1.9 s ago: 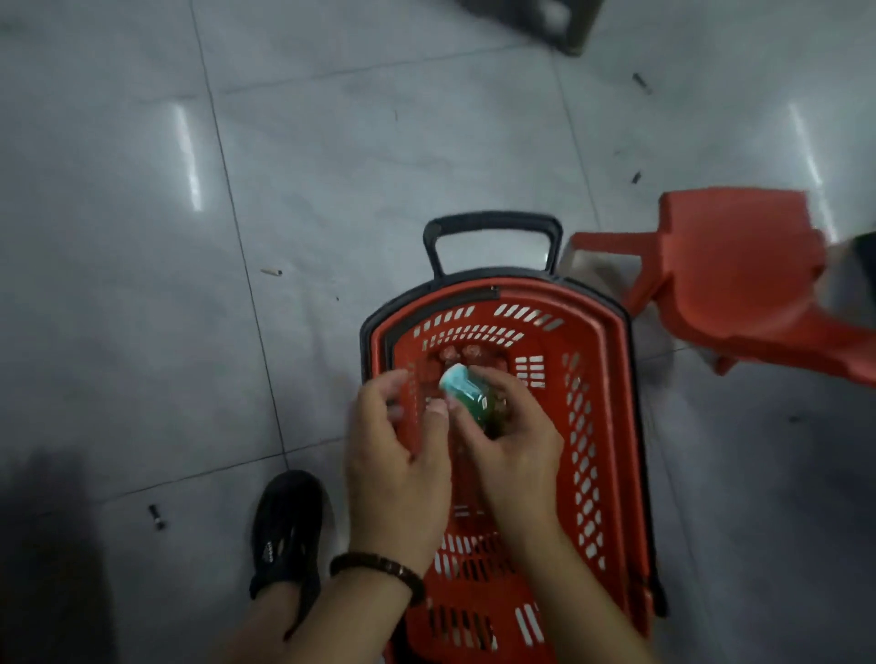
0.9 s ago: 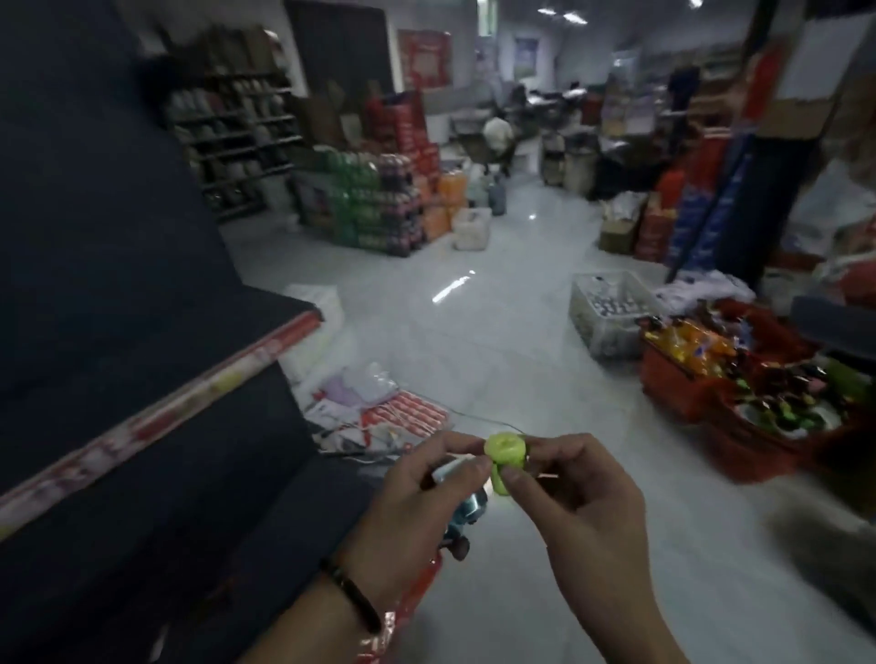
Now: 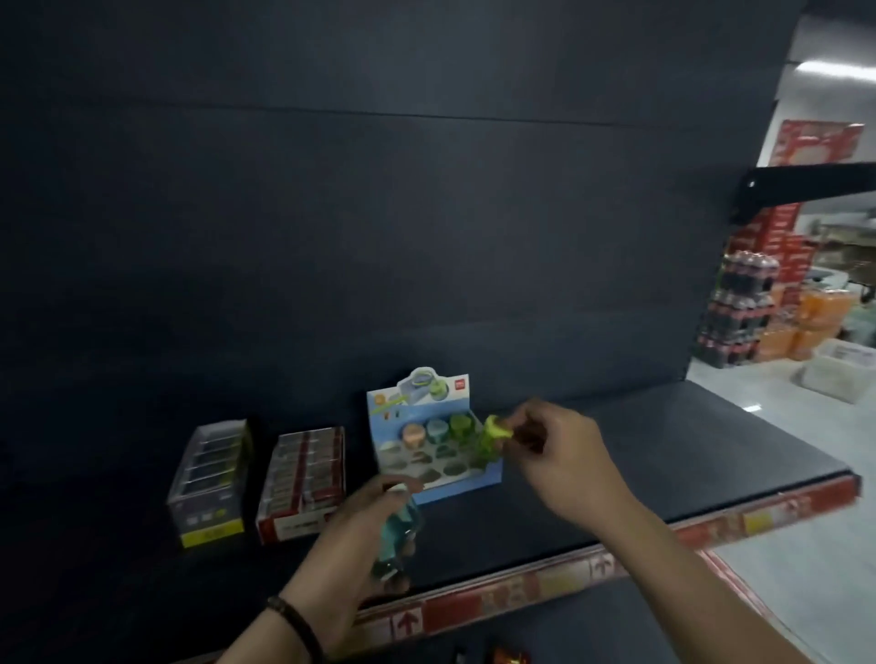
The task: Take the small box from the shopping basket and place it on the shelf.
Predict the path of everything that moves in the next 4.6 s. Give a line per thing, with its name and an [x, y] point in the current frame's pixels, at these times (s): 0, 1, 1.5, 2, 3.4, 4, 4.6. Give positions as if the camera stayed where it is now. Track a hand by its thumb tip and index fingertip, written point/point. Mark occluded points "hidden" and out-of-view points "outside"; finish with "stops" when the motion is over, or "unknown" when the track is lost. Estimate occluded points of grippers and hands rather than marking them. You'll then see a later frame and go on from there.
blue pencil sharpener: [401, 515] [418, 433] [441, 418] [443, 438] hidden [455, 438] [455, 438]
blue pencil sharpener: [387, 553] [395, 453] [399, 442] [381, 440] [453, 448] [461, 456] [461, 456]
left hand: [403, 488]/[428, 489] [419, 449]/[417, 415] [419, 453]/[418, 412] [406, 456]/[376, 430] [427, 498]/[429, 463] [456, 499]/[447, 478] outside
right hand: [500, 447]/[506, 444] [484, 423]/[475, 429] [451, 421]/[448, 409] [449, 434]/[450, 432] [470, 447]/[467, 451] [489, 459]/[475, 450] outside

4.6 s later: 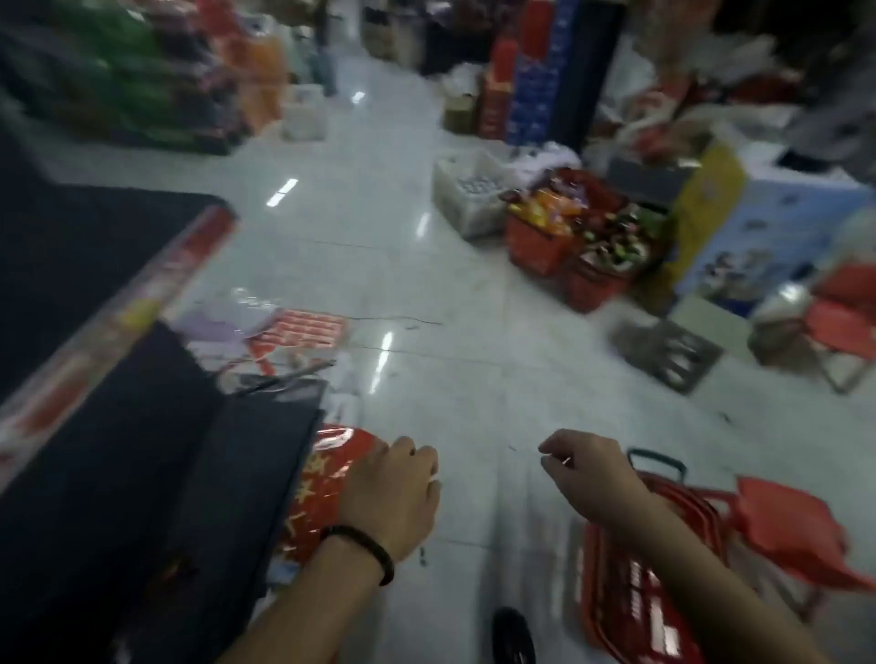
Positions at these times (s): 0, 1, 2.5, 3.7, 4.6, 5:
pink pencil sharpener: hidden hidden [684, 326] outside outside hidden
left hand: [442, 475]/[433, 473] [632, 522]/[627, 467] [673, 329]/[679, 332] unknown
right hand: [541, 460]/[534, 456] [635, 527]/[641, 519] [689, 339]/[694, 321] outside outside unknown

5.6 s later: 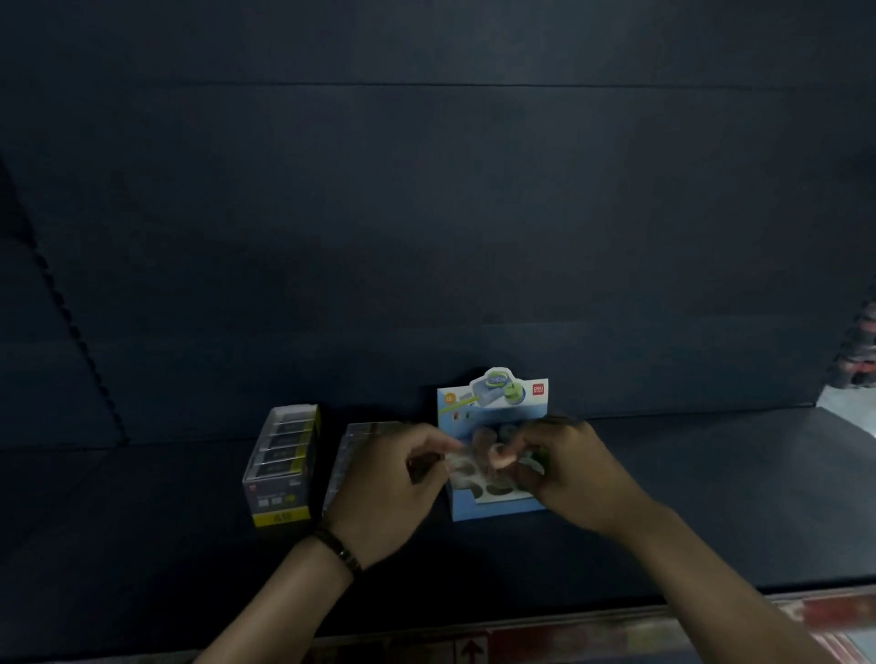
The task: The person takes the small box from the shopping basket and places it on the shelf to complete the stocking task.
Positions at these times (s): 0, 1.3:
pink pencil sharpener: [501, 461] [471, 468]
red and white eraser box: [350, 456] [386, 466]
gray and yellow eraser box: [282, 464] [323, 442]
left hand: [449, 460]/[461, 446] [378, 519]/[365, 462]
right hand: [506, 466]/[507, 463] [504, 507]/[518, 465]

